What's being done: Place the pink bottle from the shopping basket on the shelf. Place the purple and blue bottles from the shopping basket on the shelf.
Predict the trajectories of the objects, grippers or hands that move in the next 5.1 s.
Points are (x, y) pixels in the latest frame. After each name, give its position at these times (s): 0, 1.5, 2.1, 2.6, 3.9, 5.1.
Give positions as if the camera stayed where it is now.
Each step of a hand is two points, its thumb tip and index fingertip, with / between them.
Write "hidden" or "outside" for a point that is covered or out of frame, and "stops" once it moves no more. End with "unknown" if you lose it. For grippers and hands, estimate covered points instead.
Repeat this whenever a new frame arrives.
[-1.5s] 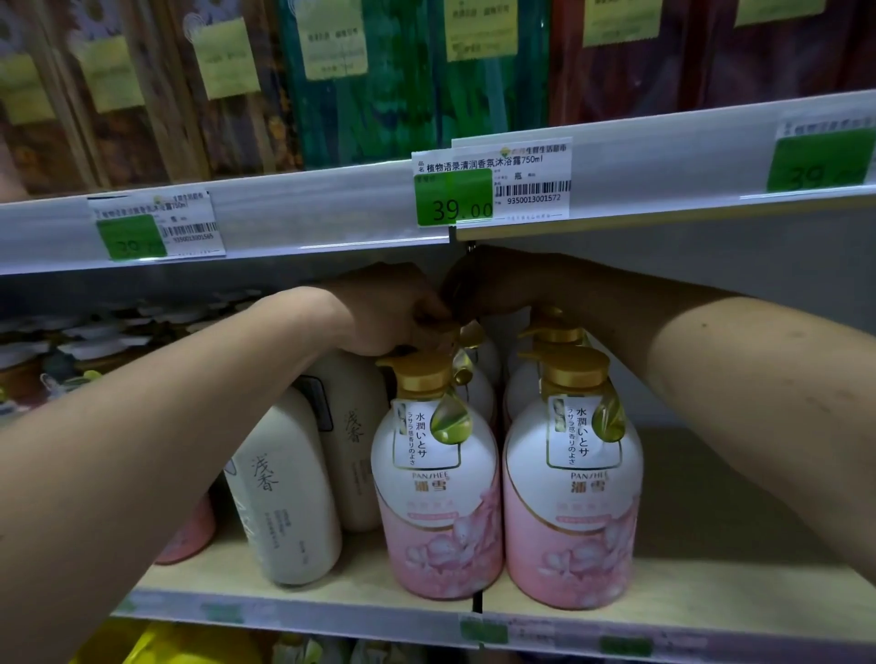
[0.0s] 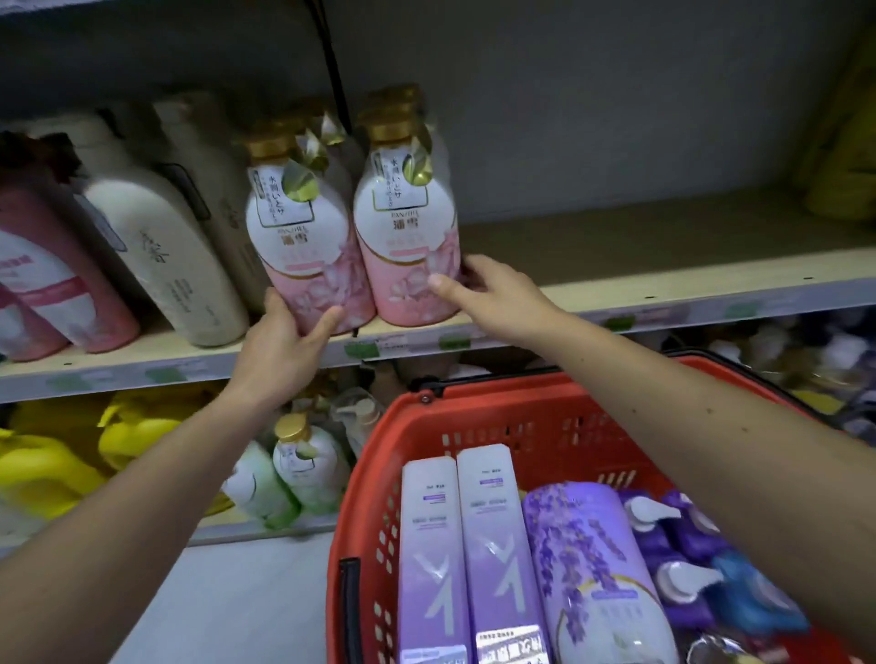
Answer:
lavender-print bottle with gold pump: (595, 575) (627, 566) (574, 425) (559, 375) (542, 203) (513, 216)
left hand: (342, 307)/(293, 301) (601, 652)/(683, 562) (569, 434)/(569, 355) (580, 384)/(529, 307) (543, 281)/(511, 248) (535, 335)/(512, 263)
right hand: (428, 278)/(449, 276) (566, 449)/(594, 489) (596, 379)/(567, 406) (606, 341)/(565, 387) (519, 252)/(568, 217) (515, 270)/(501, 250)

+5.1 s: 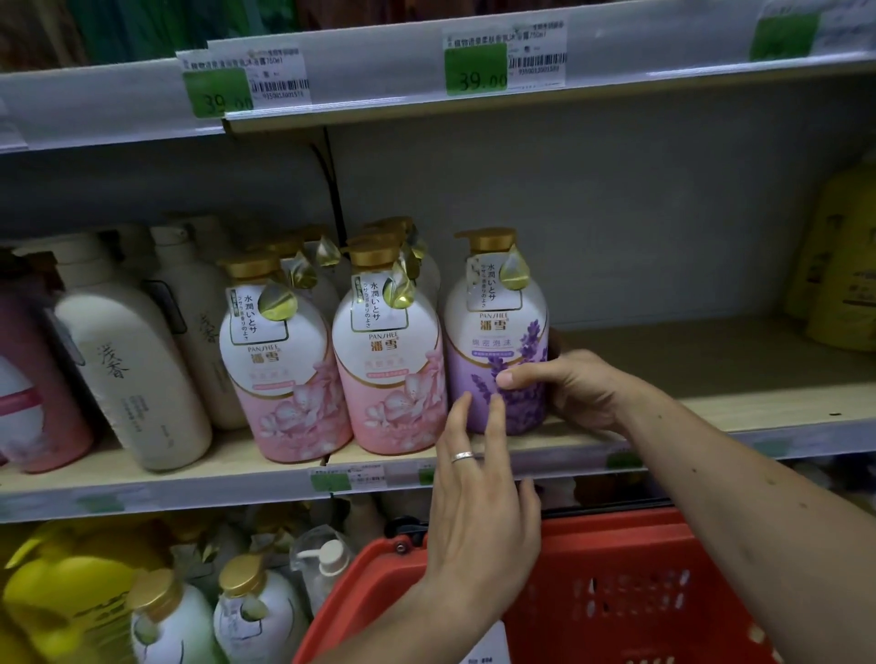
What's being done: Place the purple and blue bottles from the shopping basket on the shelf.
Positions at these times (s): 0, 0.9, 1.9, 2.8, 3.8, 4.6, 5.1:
lavender-print bottle with gold pump: (495, 340) (496, 339) (500, 334) (498, 331) (515, 338) stops
square purple K pump bottle: (489, 646) (489, 646) (489, 646) (489, 646) (489, 646) outside outside
left hand: (527, 472)/(497, 389) (504, 477)/(494, 397) (478, 470)/(468, 385) (532, 455)/(480, 369) (468, 594)/(463, 573) outside outside
right hand: (501, 395)/(489, 371) (494, 395)/(481, 376) (499, 389)/(488, 375) (535, 328)/(494, 354) (576, 370)/(570, 368) (456, 623)/outside (475, 596)/(483, 639)

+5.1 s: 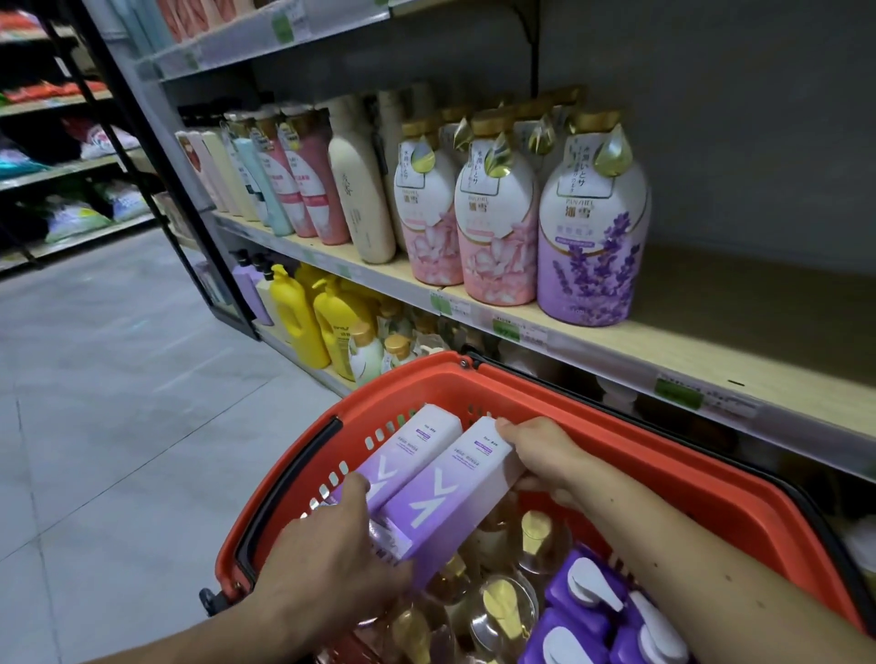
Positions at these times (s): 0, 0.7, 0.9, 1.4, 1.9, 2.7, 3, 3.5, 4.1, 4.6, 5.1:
square purple K pump bottle: (445, 496) (432, 386) (463, 377) (520, 331) (514, 335) (800, 227) (768, 176) (702, 163) (700, 150) (699, 145) (699, 154)
left hand: (416, 564)/(374, 502) (347, 386)/(370, 319) (393, 347)/(442, 284) (528, 346)/(461, 290) (526, 347)/(510, 317) (824, 207)/(759, 248) (770, 267)/(717, 230) (687, 247)/(643, 219) (684, 220)/(649, 216) (725, 231)/(657, 197) (726, 240)/(687, 210)
right hand: (497, 420)/(491, 446) (523, 356)/(472, 392) (527, 357)/(484, 409) (565, 348)/(526, 370) (570, 342)/(533, 351) (816, 140)/(784, 179) (776, 137)/(773, 148) (685, 169)/(710, 153) (687, 183)/(721, 151) (694, 178)/(711, 173) (759, 138)/(717, 177)

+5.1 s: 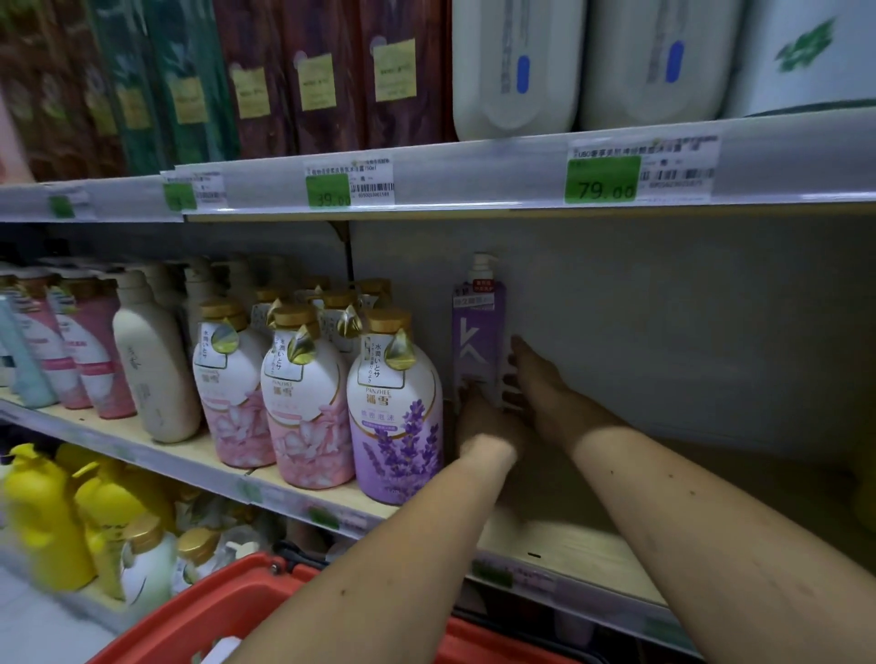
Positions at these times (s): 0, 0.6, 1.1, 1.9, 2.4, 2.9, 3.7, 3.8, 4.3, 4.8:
square purple K pump bottle: outside outside outside outside outside (325, 589) (569, 494) (579, 458) (556, 395) (552, 366)
left hand: (508, 409)/(478, 381) (296, 632)/(319, 544) outside outside outside/(110, 640) outside/(379, 576) (583, 503)/(547, 441) (592, 474)/(557, 420) (564, 409)/(542, 376) (539, 400)/(531, 372)
right hand: (512, 333)/(493, 357) (430, 551)/(404, 553) outside (250, 652)/(249, 663) (281, 639)/outside (384, 563)/(364, 619) (547, 439)/(558, 396) (555, 415)/(568, 373) (538, 379)/(552, 343) (511, 373)/(545, 353)

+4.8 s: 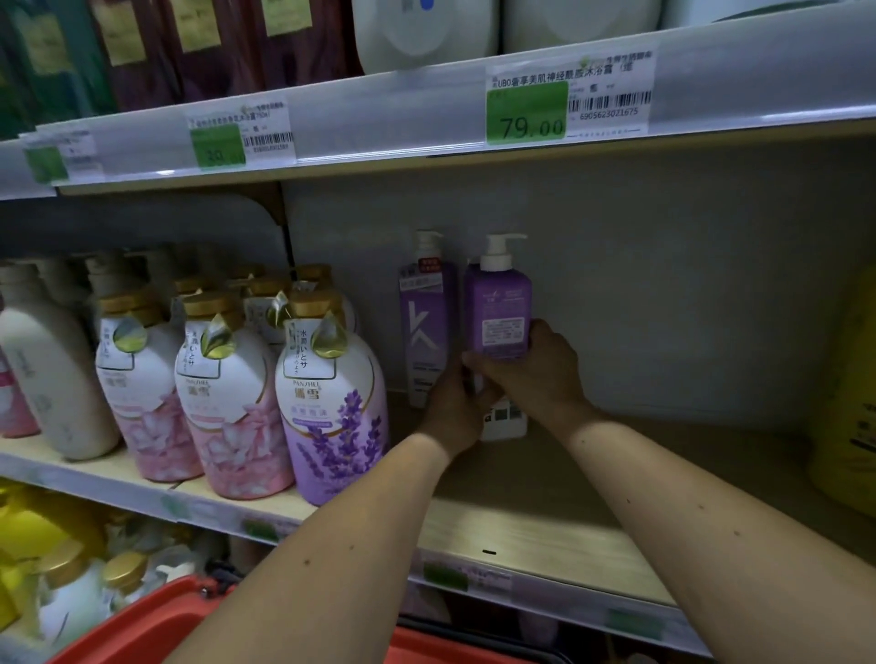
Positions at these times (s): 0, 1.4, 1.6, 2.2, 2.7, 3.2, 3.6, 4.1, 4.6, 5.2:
square purple K pump bottle: (500, 345) (486, 334) (477, 327) (478, 329) (475, 328) (474, 325) (476, 328) (475, 328) (474, 329) (461, 348)
left hand: (493, 384)/(485, 355) (513, 404)/(450, 365) (500, 398)/(451, 366) (492, 437)/(468, 375) (485, 426)/(467, 367) (479, 416)/(464, 366) (477, 425)/(465, 366) (475, 426)/(470, 364) (477, 427)/(468, 366) (453, 440)/(450, 389)
right hand: (461, 356)/(498, 334) (483, 359)/(495, 326) (476, 353)/(492, 324) (483, 386)/(498, 352) (481, 394)/(504, 351) (488, 402)/(508, 345) (484, 407)/(508, 347) (487, 402)/(494, 350) (481, 407)/(501, 352) (484, 383)/(477, 382)

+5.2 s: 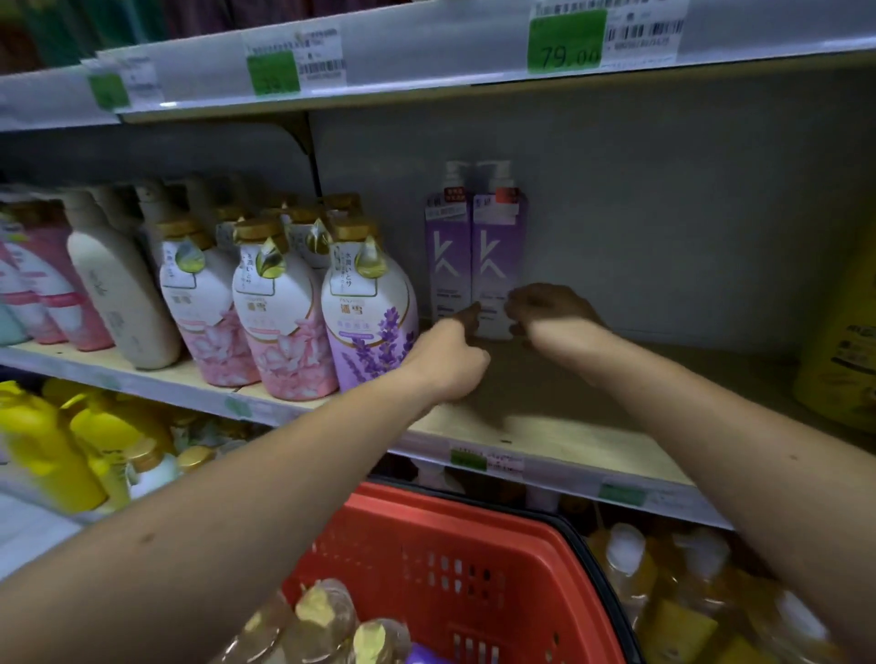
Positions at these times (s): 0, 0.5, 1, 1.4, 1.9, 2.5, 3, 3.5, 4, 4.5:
square purple K pump bottle: hidden outside outside outside outside (353, 477) (470, 340) (497, 289) (494, 285) (503, 297)
left hand: (476, 355)/(473, 312) (370, 585)/(392, 506) outside outside outside/(394, 641) (415, 573)/(366, 513) (521, 432)/(456, 408) (518, 369)/(476, 352) (519, 358)/(465, 320) (500, 363)/(484, 334)
right hand: (505, 306)/(498, 306) (403, 563)/(424, 593) outside outside (401, 639)/(444, 624) (349, 347)/(392, 360) (460, 376)/(495, 292) (483, 311)/(507, 253) (493, 320)/(477, 285) (491, 328)/(491, 286)

